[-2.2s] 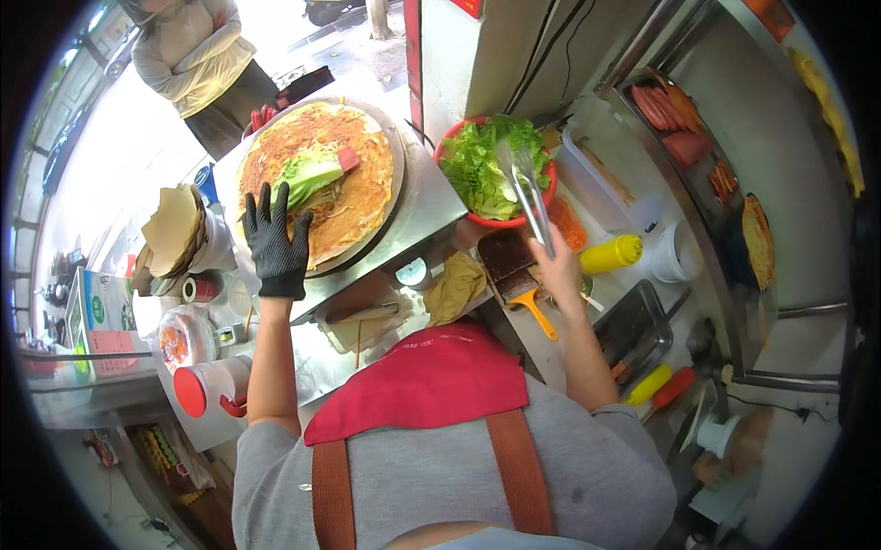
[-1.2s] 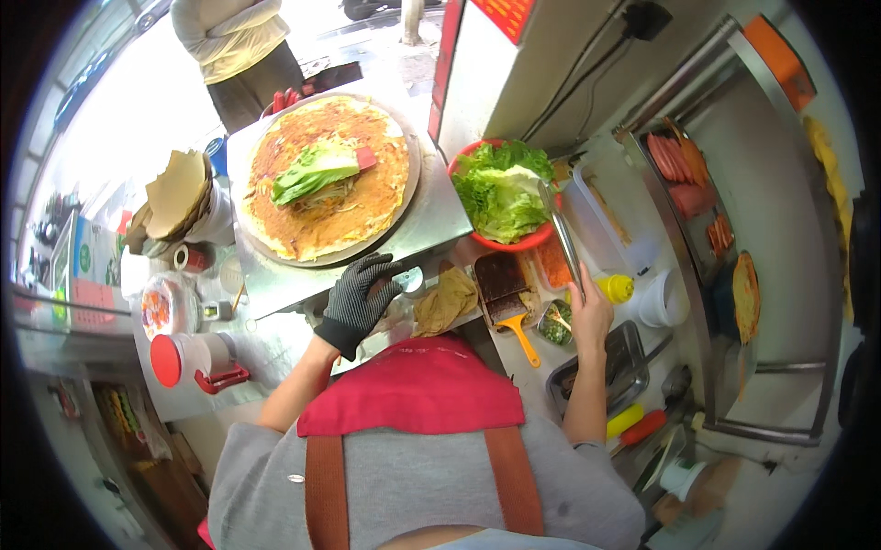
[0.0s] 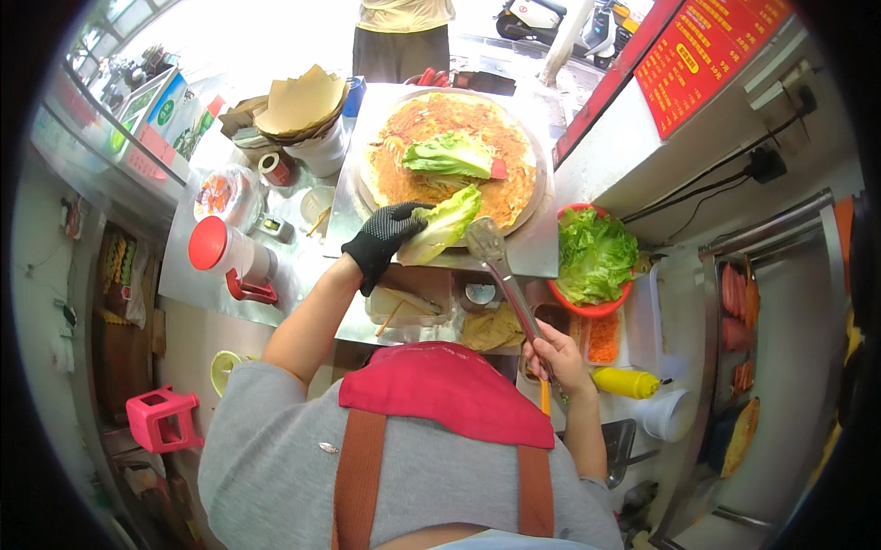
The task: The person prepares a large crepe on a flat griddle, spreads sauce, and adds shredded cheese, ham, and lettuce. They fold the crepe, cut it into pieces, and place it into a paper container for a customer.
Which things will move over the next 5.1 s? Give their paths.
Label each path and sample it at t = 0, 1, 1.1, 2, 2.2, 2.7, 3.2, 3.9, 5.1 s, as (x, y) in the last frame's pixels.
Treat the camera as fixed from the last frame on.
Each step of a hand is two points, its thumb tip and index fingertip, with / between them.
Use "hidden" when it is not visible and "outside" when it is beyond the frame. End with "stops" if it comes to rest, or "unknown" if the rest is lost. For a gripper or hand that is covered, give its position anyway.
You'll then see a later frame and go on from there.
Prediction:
metal tongs: (508, 285) (515, 236) (555, 232) (530, 229) (527, 212) (519, 143) (535, 178) (535, 231) (499, 234)
large filled crepe: (450, 162) (450, 162) (450, 162) (450, 162) (451, 162) (454, 149) (442, 148) (451, 145) (432, 136)
lettuce leaf: (440, 225) (468, 161) (471, 164) (466, 161) (467, 162) hidden hidden hidden hidden
left hand: (425, 221)/(431, 209) (445, 161)/(451, 156) (447, 161)/(451, 155) (443, 159)/(443, 152) (446, 162)/(444, 156) (435, 131)/(440, 122) (474, 186)/(470, 152) (489, 166)/(480, 154) (459, 182)/(474, 157)
right hand: (536, 341)/(528, 316) (525, 269)/(514, 264) (551, 278)/(548, 266) (589, 243)/(574, 221) (578, 221)/(568, 203) (564, 150)/(555, 139) (550, 213)/(540, 216) (534, 252)/(526, 254) (509, 256)/(492, 256)

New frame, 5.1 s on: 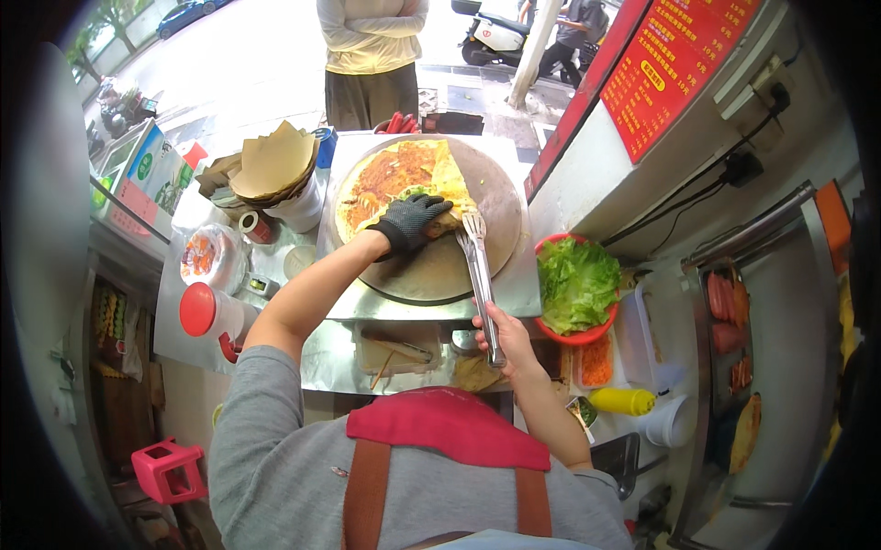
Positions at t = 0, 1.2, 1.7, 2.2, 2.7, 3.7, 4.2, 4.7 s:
metal tongs: (480, 282) (577, 480) (599, 481) hidden hidden hidden hidden hidden
large filled crepe: (406, 186) (414, 192) (414, 192) (414, 192) (407, 189) (404, 203) (408, 219) (413, 209)
wide metal scraper with wooden handle: hidden (565, 469) (582, 500) (464, 290) (436, 253) (453, 131) (373, 148) (537, 195)
left hand: (436, 232)/(449, 205) (418, 220)/(431, 179) (359, 257)/(358, 202) (391, 267)/(395, 214) (440, 242)/(458, 199) (452, 228)/(459, 210) (467, 239)/(471, 223) (460, 246)/(457, 201)
right hand: (492, 303)/(475, 304) (559, 487)/(579, 496) (579, 465)/(576, 468) (485, 325)/(493, 295) (443, 274)/(451, 252) (460, 131)/(466, 128) (381, 160)/(380, 157) (592, 218)/(585, 217)

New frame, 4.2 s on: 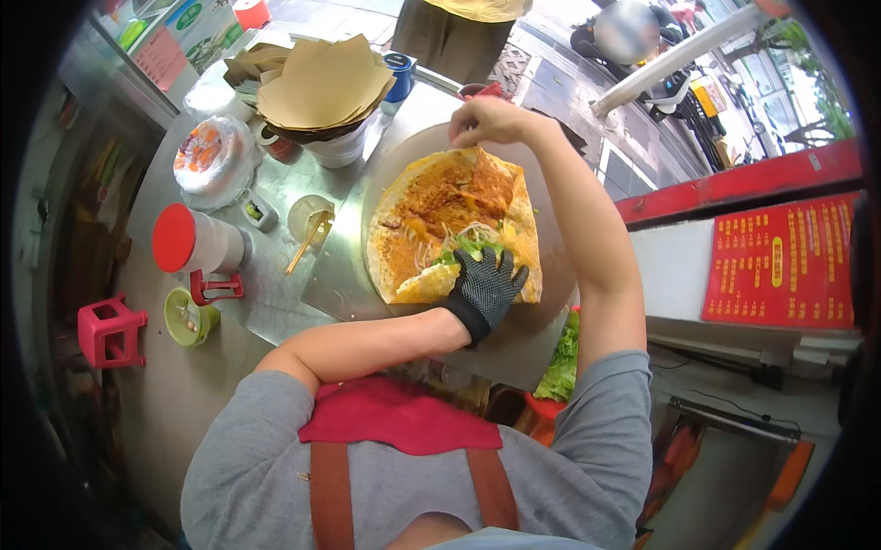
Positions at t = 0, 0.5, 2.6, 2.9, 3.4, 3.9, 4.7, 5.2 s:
metal tongs: hidden hidden (449, 355) (437, 338) (444, 342) (559, 331) (484, 296) (469, 314)
large filled crepe: (456, 227) (470, 228) (462, 238) (469, 248) (487, 239) (486, 233) (459, 266) (446, 270)
wide metal scraper with wooden handle: (464, 143) (613, 318) (472, 543) (472, 543) (472, 543) hidden hidden hidden
left hand: (509, 287)/(520, 267) (500, 299)/(524, 250) (460, 255)/(528, 272) (456, 255)/(525, 271) (476, 263)/(519, 261) (479, 254)/(516, 264) (407, 315)/(453, 302) (403, 321)/(433, 310)
right hand: (460, 147)/(460, 139) (638, 351)/(632, 342) (467, 424)/(478, 407) (450, 403)/(467, 388) (425, 392)/(421, 380) (531, 379)/(537, 367) (516, 342)/(517, 322) (496, 365)/(492, 350)

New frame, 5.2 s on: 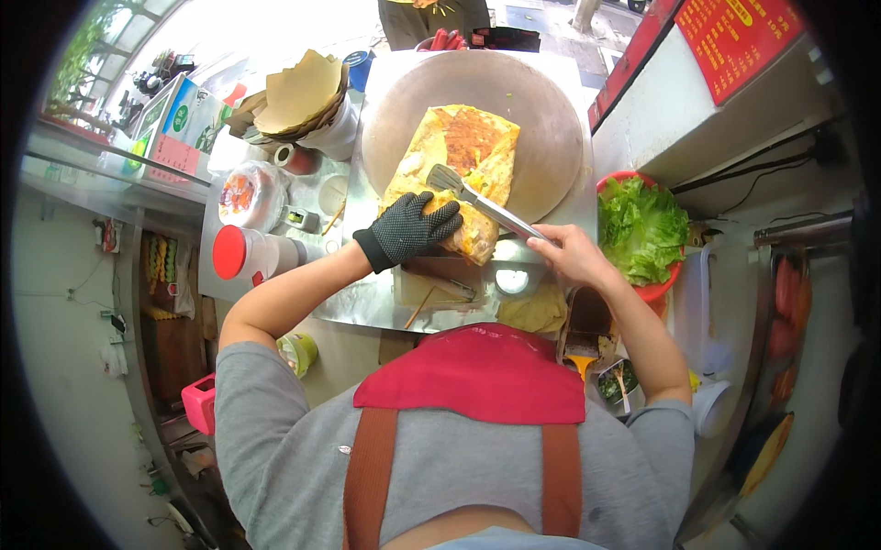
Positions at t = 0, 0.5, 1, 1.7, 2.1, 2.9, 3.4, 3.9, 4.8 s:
metal tongs: (490, 208) (564, 246) (551, 203) (591, 219) (553, 201) (551, 166) (562, 161) (516, 168) (539, 319)
large filled crepe: (453, 179) (461, 161) (466, 158) (456, 158) (460, 157) (460, 152) (467, 156) (448, 159) (460, 159)
left hand: (434, 239)/(456, 218) (438, 207)/(473, 179) (435, 174)/(460, 126) (411, 169)/(409, 98) (426, 205)/(443, 154) (439, 145)/(449, 114) (465, 182)/(453, 128) (442, 175)/(409, 116) (410, 257)/(415, 231)
right hand: (535, 244)/(529, 236) (603, 287)/(604, 257) (596, 242)/(591, 227) (626, 251)/(632, 211) (610, 234)/(603, 199) (604, 195)/(597, 198) (584, 211)/(573, 216) (528, 231)/(521, 223) (528, 373)/(556, 356)

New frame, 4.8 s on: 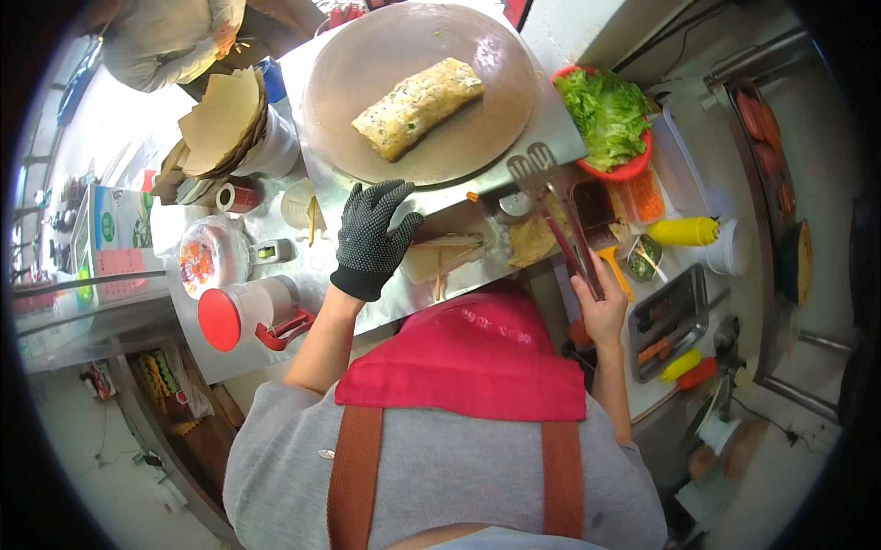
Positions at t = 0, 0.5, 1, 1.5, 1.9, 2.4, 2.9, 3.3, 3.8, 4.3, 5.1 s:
metal tongs: (562, 224) (671, 315) hidden hidden hidden hidden hidden hidden hidden hidden hidden
large filled crepe: (417, 109) (417, 109) (417, 109) (417, 106) (429, 113) (429, 108) (434, 105) (432, 108) (429, 111) (433, 110) (441, 80)
wide metal scraper with wooden handle: (661, 344) (661, 344) (664, 317) (569, 147) (502, 110) (466, 84) (447, 73) (439, 72) (431, 62) (419, 74) (389, 71)
left hand: (414, 218)/(409, 189) (455, 225)/(455, 207) (541, 250)/(540, 227) (406, 159)/(362, 107) (424, 189)/(363, 145) (447, 143)/(396, 101) (447, 133)/(408, 98) (446, 136)/(409, 102) (440, 155)/(388, 123) (443, 157)/(393, 128) (428, 182)/(360, 151)
right hand: (577, 279)/(595, 250) (647, 323)/(659, 333) (655, 303)/(652, 311) (611, 188)/(613, 176) (517, 79)/(523, 73) (496, 68)/(493, 68) (467, 62)/(465, 69) (453, 63)/(459, 58) (462, 54)/(466, 33) (446, 64)/(450, 49) (406, 62)/(409, 39)

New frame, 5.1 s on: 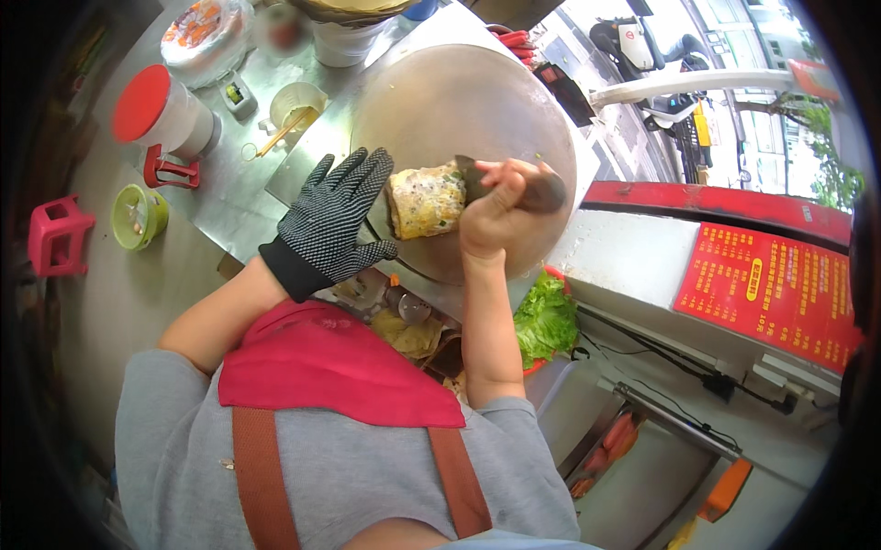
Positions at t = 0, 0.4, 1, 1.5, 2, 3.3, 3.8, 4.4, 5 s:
wide metal scraper with wooden handle: (496, 181) (483, 172) (488, 307) (440, 187) (374, 10) (376, 0) outside (449, 185) (498, 294)
half of rolled crepe: (424, 202) (424, 202) (439, 203) (424, 126) outside hidden outside hidden hidden
left hand: (389, 247)/(385, 161) (353, 255)/(344, 166) (440, 234)/(454, 167) (429, 163)/(427, 92) (360, 14)/(396, 10) outside outside outside (445, 150)/(489, 97)
right hand: (508, 176)/(534, 164) (484, 161)/(513, 151) (525, 344)/(525, 332) (462, 197)/(464, 180) (393, 2)/(394, 12) (382, 7)/outside outside (543, 256)/(529, 231) (513, 353)/(512, 340)

